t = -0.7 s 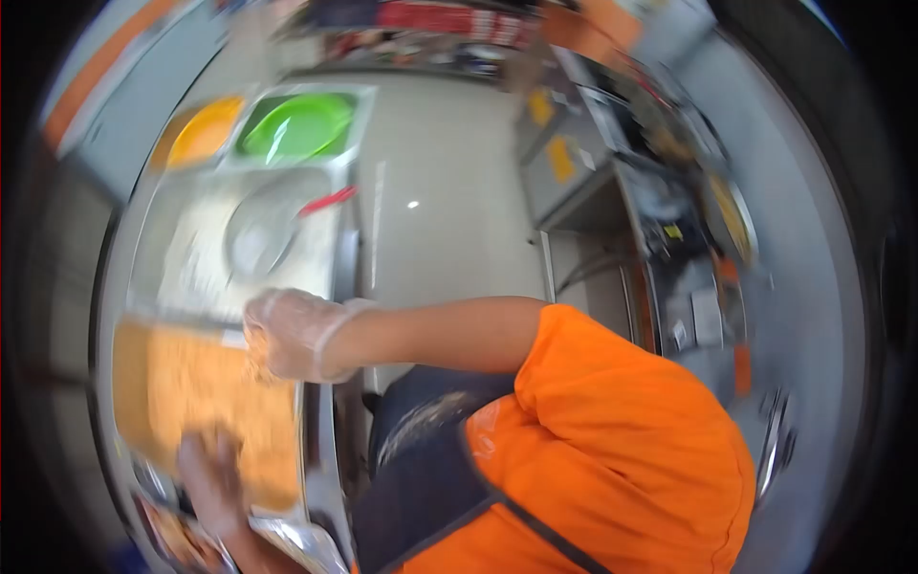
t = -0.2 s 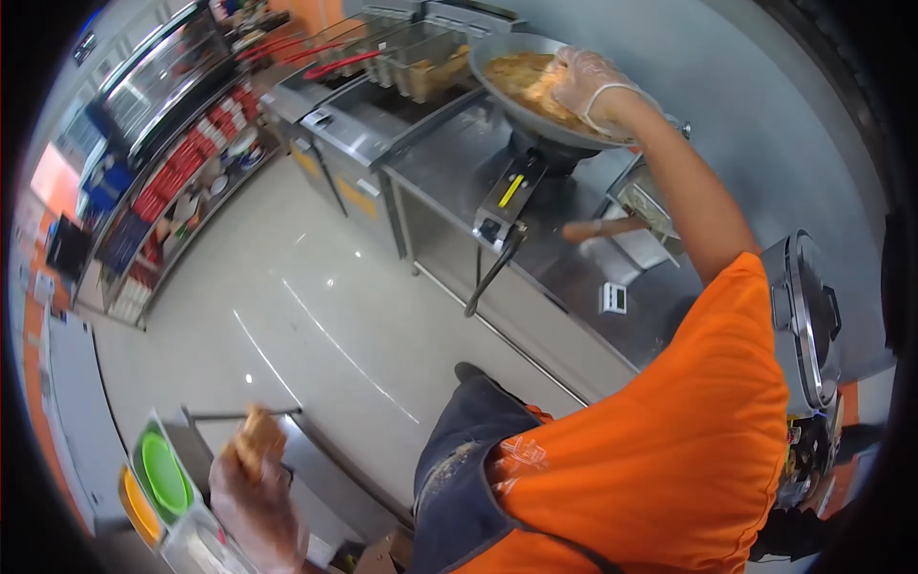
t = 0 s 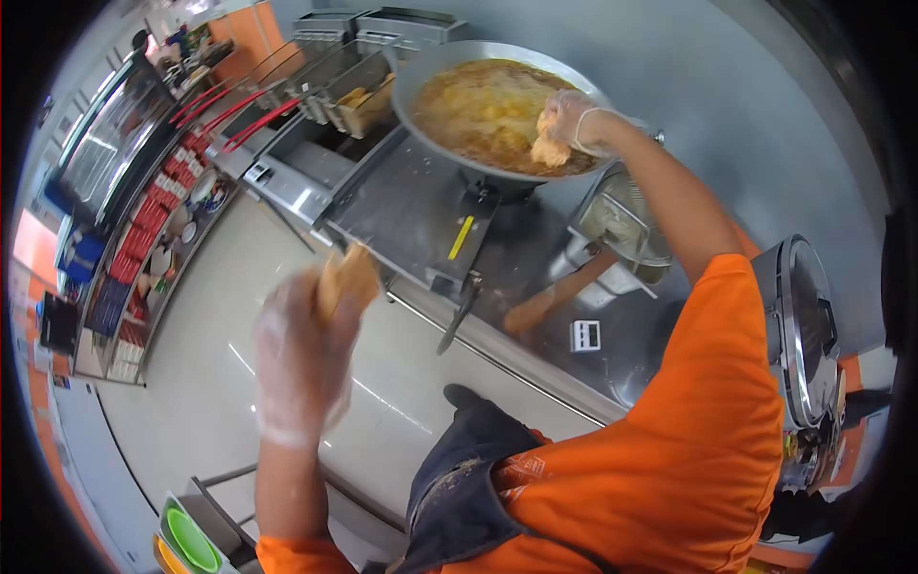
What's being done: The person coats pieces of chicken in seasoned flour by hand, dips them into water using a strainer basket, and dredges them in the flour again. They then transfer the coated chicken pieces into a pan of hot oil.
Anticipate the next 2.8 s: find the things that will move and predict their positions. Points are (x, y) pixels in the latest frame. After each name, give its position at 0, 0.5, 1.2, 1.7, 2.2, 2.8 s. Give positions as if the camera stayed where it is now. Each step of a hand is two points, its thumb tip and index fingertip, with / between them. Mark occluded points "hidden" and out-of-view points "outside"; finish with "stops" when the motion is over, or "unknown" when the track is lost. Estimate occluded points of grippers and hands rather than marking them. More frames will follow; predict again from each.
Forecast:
flour-coated chicken piece: (549, 141) (566, 22) outside hidden hidden hidden
flour-coated chicken piece: (347, 281) (478, 141) hidden hidden hidden hidden
left hand: (342, 300)/(319, 285) (444, 117)/(428, 111) outside outside outside outside
right hand: (549, 126)/(551, 114) (566, 34)/(572, 37) outside outside outside outside

